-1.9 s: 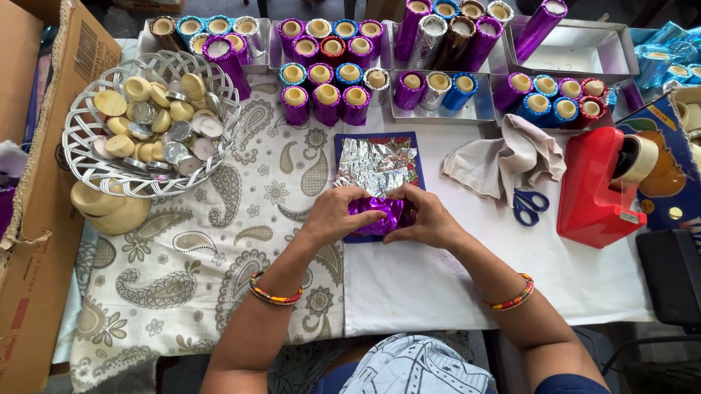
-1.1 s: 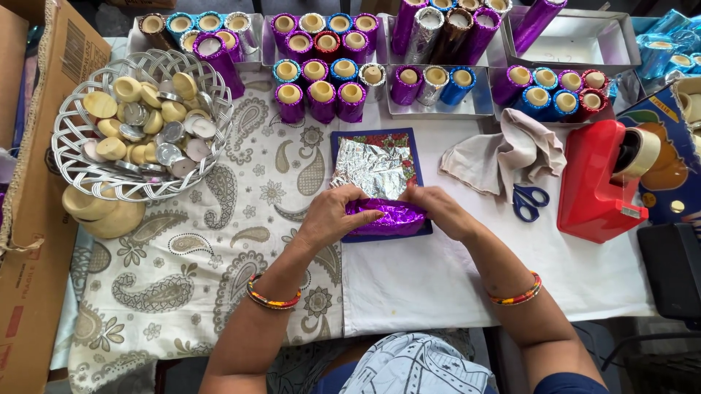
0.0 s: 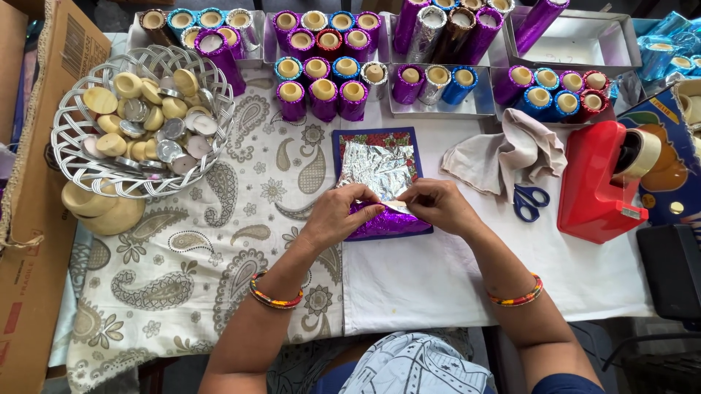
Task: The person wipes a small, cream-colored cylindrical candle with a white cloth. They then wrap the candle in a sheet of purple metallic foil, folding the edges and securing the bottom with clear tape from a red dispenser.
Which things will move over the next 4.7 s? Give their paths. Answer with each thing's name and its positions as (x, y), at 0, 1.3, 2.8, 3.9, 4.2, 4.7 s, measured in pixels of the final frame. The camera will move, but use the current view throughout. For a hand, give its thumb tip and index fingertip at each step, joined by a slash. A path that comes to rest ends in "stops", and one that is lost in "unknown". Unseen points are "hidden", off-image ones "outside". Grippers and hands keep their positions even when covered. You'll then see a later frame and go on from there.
candle in purple metallic foil: (381, 217) (378, 213) (381, 197) (383, 152) (386, 140) (385, 166)
left hand: (383, 212)/(376, 203) (373, 197)/(365, 168) (381, 209)/(378, 183) (386, 152)/(375, 128) (375, 158)/(382, 122) (377, 189)/(378, 151)
right hand: (408, 208)/(400, 202) (386, 236)/(382, 206) (388, 218)/(392, 194) (393, 167)/(392, 134) (389, 149)/(394, 118) (393, 180)/(393, 151)

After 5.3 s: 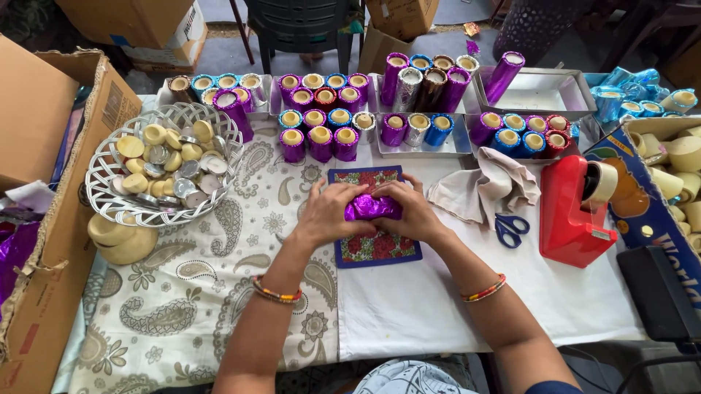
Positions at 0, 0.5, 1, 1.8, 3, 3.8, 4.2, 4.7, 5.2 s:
left hand: (368, 222)/(363, 191) (367, 226)/(362, 200) stops
right hand: (374, 225)/(374, 197) (370, 227)/(369, 205) (372, 221)/(367, 206) (371, 221)/(369, 212) (372, 221)/(367, 202) stops

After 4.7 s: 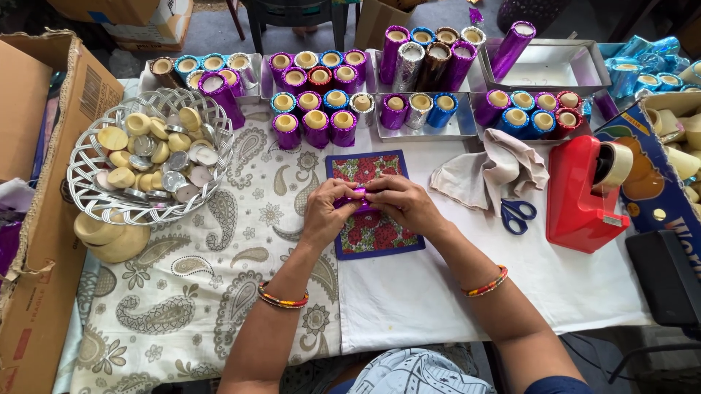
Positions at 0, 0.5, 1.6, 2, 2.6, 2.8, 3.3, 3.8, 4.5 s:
candle in purple metallic foil: (360, 199) (364, 198) (378, 191) (377, 192) (378, 192) (378, 191) (377, 191) (379, 191) (376, 197)
small piece of clear tape: hidden hidden hidden hidden (620, 213) (617, 221) (615, 224) (600, 233) (378, 201)
right hand: (374, 205)/(367, 196) (374, 210)/(369, 194) (629, 205)/(616, 210) (632, 205)/(629, 203) (636, 215)/(633, 218) (630, 220)/(626, 225) (621, 222)/(619, 228) (593, 236)/(593, 239) (385, 204)/(383, 209)

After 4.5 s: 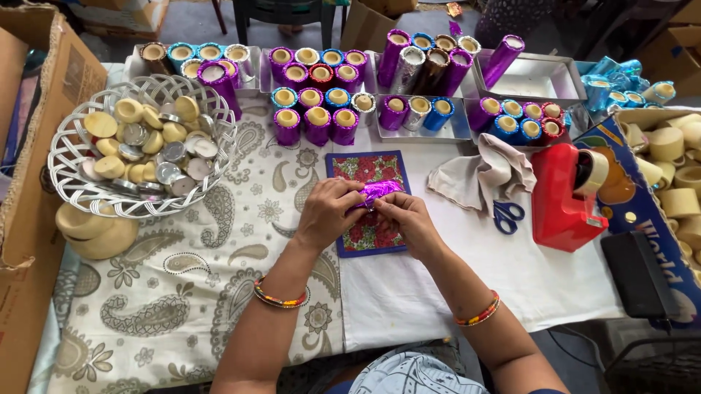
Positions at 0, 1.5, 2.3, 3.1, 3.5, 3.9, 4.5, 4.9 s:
candle in purple metallic foil: (372, 195) (376, 194) (374, 195) (373, 195) (375, 177) (370, 189) (379, 200) (390, 207)
left hand: (363, 211)/(362, 195) (366, 212)/(364, 199) (368, 211)/(363, 198) (368, 213)/(369, 198) (391, 211)/(339, 153) (370, 204)/(345, 152) (378, 216)/(368, 163) (377, 223)/(378, 168)
right hand: (380, 202)/(378, 207) (379, 195)/(380, 209) (377, 192)/(396, 184) (376, 216)/(382, 181) (378, 204)/(399, 167) (386, 220)/(397, 179) (403, 212)/(412, 186) (419, 199)/(426, 178)

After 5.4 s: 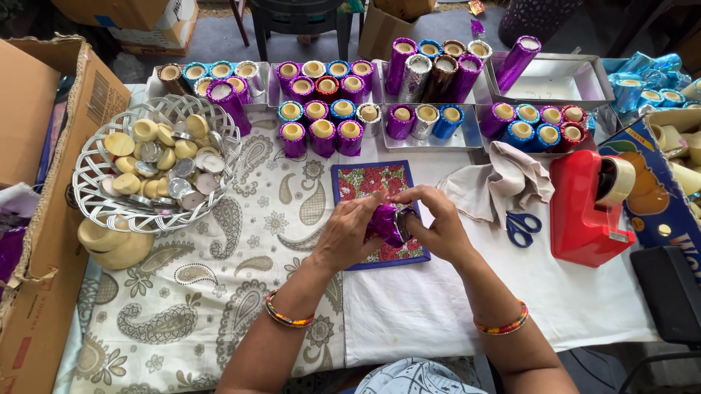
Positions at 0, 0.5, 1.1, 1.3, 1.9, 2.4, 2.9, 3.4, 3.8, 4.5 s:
candle in purple metallic foil: (387, 222) (383, 215) (376, 204) (378, 202) (376, 209) (374, 212) stops
left hand: (382, 239)/(380, 188) (378, 234)/(377, 189) (378, 226)/(367, 183) (374, 223)/(369, 187) (382, 225)/(375, 192) (374, 219)/(373, 197) (373, 212)/(369, 196) (367, 206)/(368, 199) (370, 211)/(365, 193) (390, 234)/(361, 176)
right hand: (409, 220)/(399, 201) (436, 203)/(429, 193) (382, 231)/(406, 172) (381, 218)/(393, 180) (394, 204)/(398, 183) (394, 212)/(405, 191) (377, 221)/(385, 194) (389, 211)/(385, 201) (381, 223)/(380, 200) (383, 218)/(385, 187)

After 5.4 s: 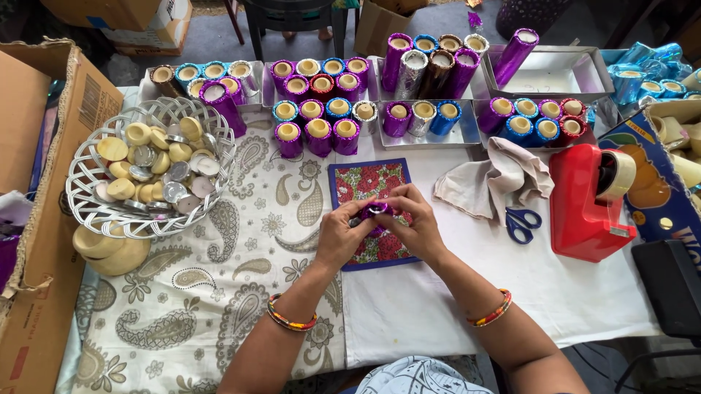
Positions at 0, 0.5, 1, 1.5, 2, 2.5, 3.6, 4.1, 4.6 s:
left hand: (376, 218)/(373, 196) (372, 214)/(373, 197) (368, 216)/(373, 207) (365, 213)/(367, 210) (381, 227)/(370, 188) (381, 232)/(381, 199) (369, 223)/(370, 211) (370, 229)/(372, 211) (370, 225)/(374, 207)
right hand: (376, 224)/(377, 199) (377, 220)/(379, 197) (382, 217)/(377, 210) (376, 225)/(372, 199) (381, 224)/(373, 205) (386, 223)/(376, 211) (379, 229)/(374, 215) (388, 234)/(373, 220) (381, 224)/(385, 216)

